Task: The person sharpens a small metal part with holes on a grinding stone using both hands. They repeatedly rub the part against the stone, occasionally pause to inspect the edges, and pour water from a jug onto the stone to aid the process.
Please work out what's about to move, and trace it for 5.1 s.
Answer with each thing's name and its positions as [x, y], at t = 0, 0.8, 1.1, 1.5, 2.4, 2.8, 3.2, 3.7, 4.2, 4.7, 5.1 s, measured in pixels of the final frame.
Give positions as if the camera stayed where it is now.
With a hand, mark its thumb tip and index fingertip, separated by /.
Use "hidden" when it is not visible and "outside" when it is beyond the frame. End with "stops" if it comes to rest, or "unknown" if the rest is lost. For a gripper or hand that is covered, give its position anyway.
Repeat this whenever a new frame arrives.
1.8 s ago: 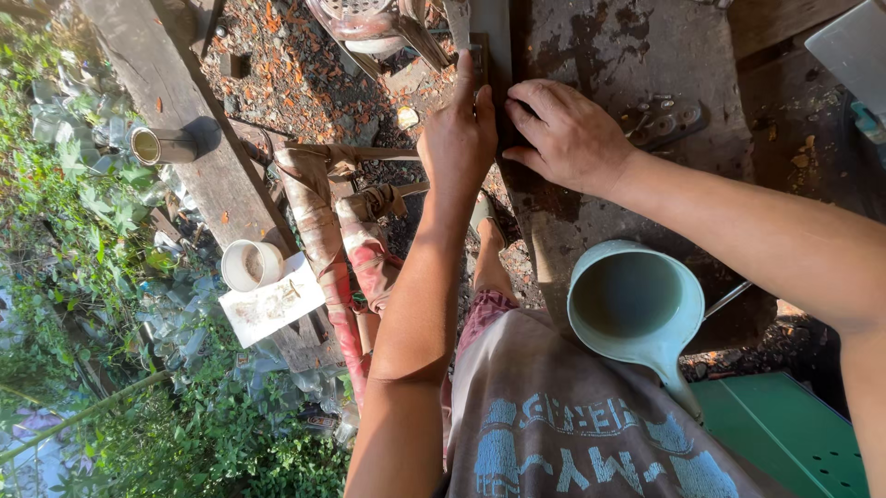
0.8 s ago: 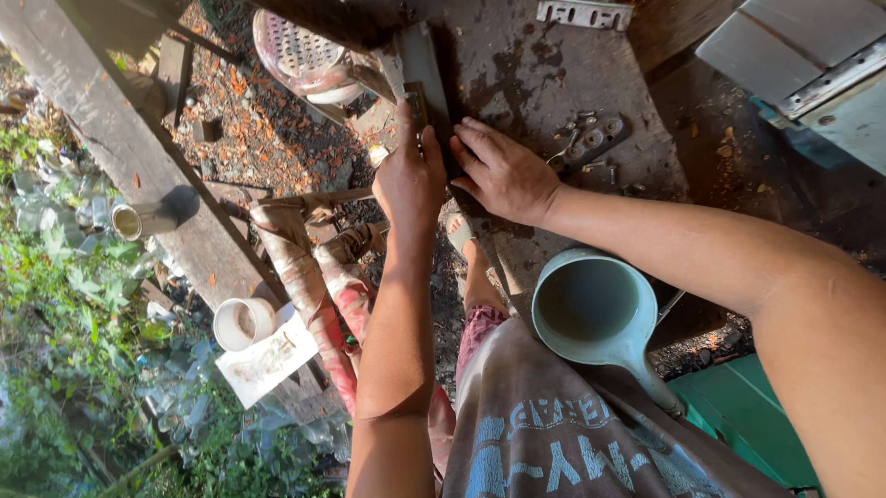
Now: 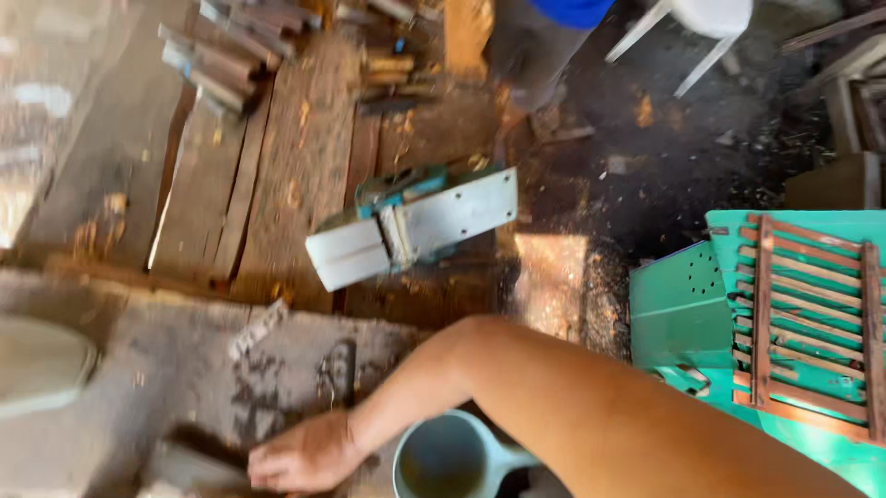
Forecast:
small metal blade with holes: [202, 469] [191, 478] [170, 484] [180, 488] [167, 467] [166, 466] [203, 458] [184, 450] [184, 461] [200, 453] [193, 454]
light blue plastic water dipper: [448, 459] [448, 459] [448, 459] [448, 459] [448, 459] [448, 459] [448, 459] [431, 427] [300, 394] [120, 324] [238, 349]
right hand: [291, 491]/[268, 476] [248, 464]/[239, 462] outside/[243, 482] [272, 494]/[241, 473] [284, 490]/[254, 468] [281, 485]/[252, 464] [270, 483]/[243, 450] [449, 408]/[432, 371] [330, 348]/[340, 343] [158, 275]/[166, 277] outside/[10, 325]

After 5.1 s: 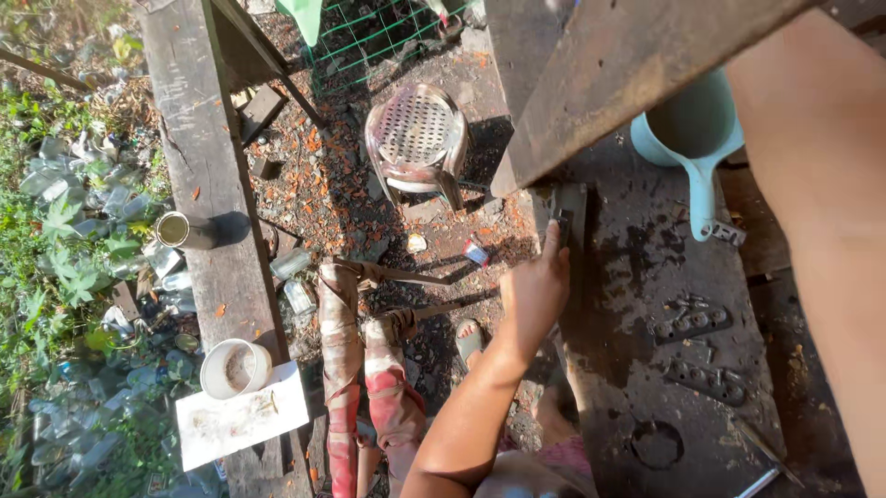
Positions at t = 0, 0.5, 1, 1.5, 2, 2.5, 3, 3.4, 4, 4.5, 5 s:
small metal blade with holes: [563, 232] [562, 233] [558, 235] [557, 234] [555, 232] [555, 219] [565, 211] [552, 250] [556, 271] [560, 216] [568, 223]
right hand: [693, 28]/[701, 44] [617, 36]/[633, 57] [569, 186]/[575, 207] [575, 324]/[593, 292] [582, 321]/[595, 296] [582, 322]/[593, 296] [583, 329]/[596, 304] [579, 328]/[590, 305] [576, 324]/[587, 299] [578, 328]/[588, 305] [583, 335]/[593, 310]

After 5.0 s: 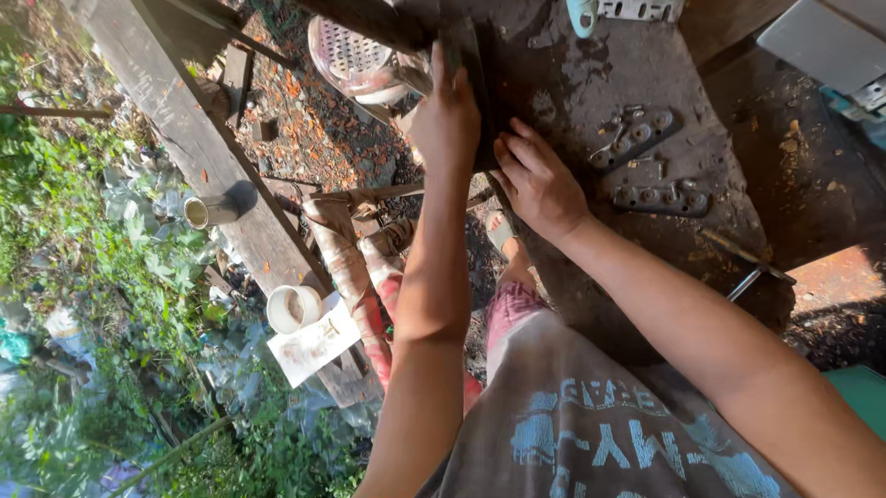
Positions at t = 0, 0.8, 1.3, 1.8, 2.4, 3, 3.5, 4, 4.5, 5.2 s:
small metal blade with holes: [450, 57] [460, 113] [455, 76] [447, 44] [432, 37] [456, 43] [463, 94] [468, 100] [458, 42] [445, 214]
left hand: [462, 84]/[438, 51] [464, 102]/[447, 75] [464, 99]/[453, 73] [465, 90]/[448, 66] [449, 79]/[422, 51] [466, 81]/[437, 50] [470, 98]/[439, 68] [476, 112]/[441, 82] [472, 63]/[436, 37] [428, 218]/[436, 185]
right hand: [497, 174]/[498, 143] [498, 167]/[499, 142] [502, 164]/[500, 145] [504, 169]/[503, 149] [501, 167]/[495, 145] [487, 167]/[487, 148] [493, 158]/[489, 142] [496, 169]/[493, 151] [503, 177]/[502, 162] [483, 145]/[522, 57]

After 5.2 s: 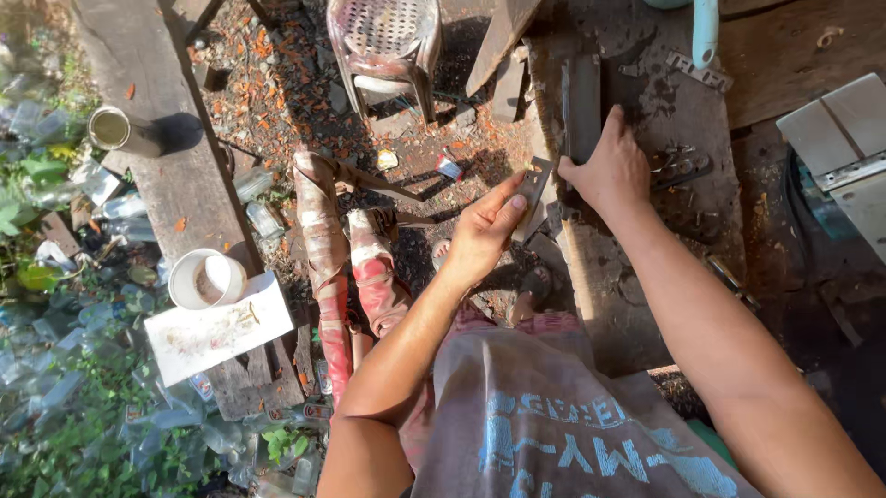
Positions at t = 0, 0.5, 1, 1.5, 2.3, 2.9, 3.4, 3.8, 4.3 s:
small metal blade with holes: [532, 198] [599, 240] [666, 324] [655, 340] [662, 354] [641, 348] [618, 355] [603, 356] [604, 366]
left hand: [521, 195]/[525, 169] [553, 244]/[605, 259] [639, 345]/[641, 326] [605, 339]/[613, 321] [608, 352]/[621, 337] [584, 354]/[593, 338] [573, 363]/[586, 341] [572, 364]/[583, 350] [571, 372]/[586, 354]
right hand: [557, 154]/[626, 92] [646, 234]/[643, 226] [705, 333]/[692, 324] [689, 357]/[681, 340] [694, 367]/[683, 353] [676, 357]/[660, 332] [655, 363]/[637, 343] [641, 367]/[628, 350] [643, 370]/[632, 357]

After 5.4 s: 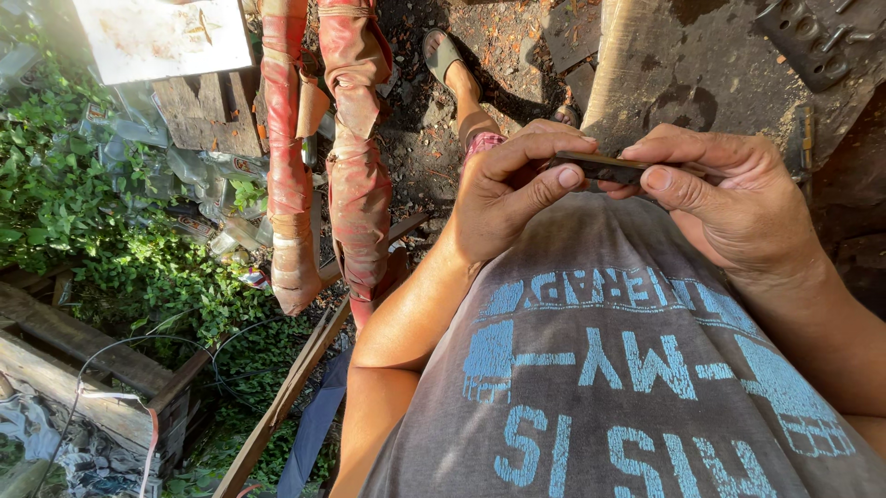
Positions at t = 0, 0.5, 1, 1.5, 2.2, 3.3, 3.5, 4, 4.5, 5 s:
small metal blade with holes: [620, 167] [649, 171] [609, 155] [614, 131] outside outside outside outside outside outside
left hand: [574, 177]/[588, 157] [595, 249]/[619, 223] [587, 234]/[614, 198] [599, 224]/[620, 166] outside outside outside outside outside outside
right hand: [658, 181]/[639, 159] [676, 182]/[662, 128] [653, 139]/[624, 107] [651, 112]/[624, 87] outside outside outside outside outside outside

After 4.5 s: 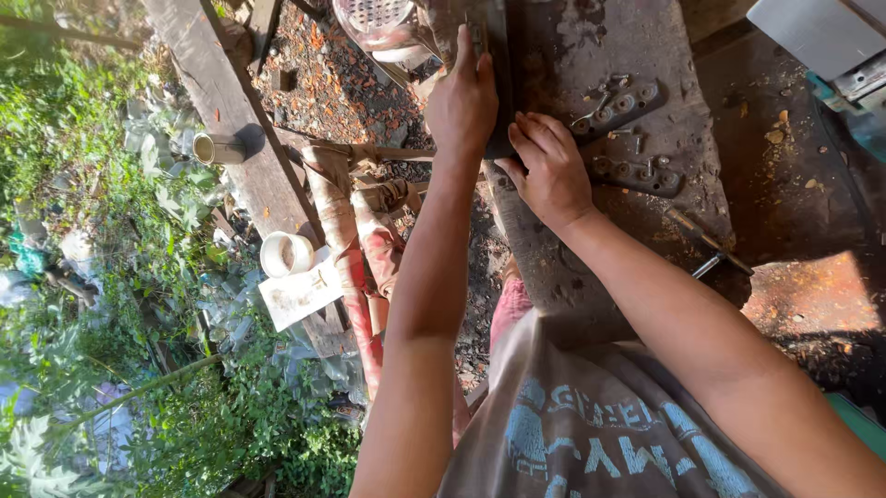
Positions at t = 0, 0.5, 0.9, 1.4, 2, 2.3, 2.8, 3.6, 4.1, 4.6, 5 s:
small metal blade with holes: [475, 41] [474, 40] [467, 47] [460, 73] [472, 94] [457, 57] [457, 11] [471, 97] [466, 60] [473, 41] [464, 55]
left hand: [482, 69]/[456, 37] [489, 40]/[461, 1] [481, 84]/[454, 53] [476, 107]/[447, 77] [479, 94]/[464, 74] [473, 87]/[445, 57] [471, 59]/[443, 22] [480, 103]/[451, 68] [478, 85]/[451, 46] [482, 63]/[453, 26] [474, 79]/[447, 43]
right hand: [505, 160]/[514, 125] [499, 145]/[509, 106] unknown

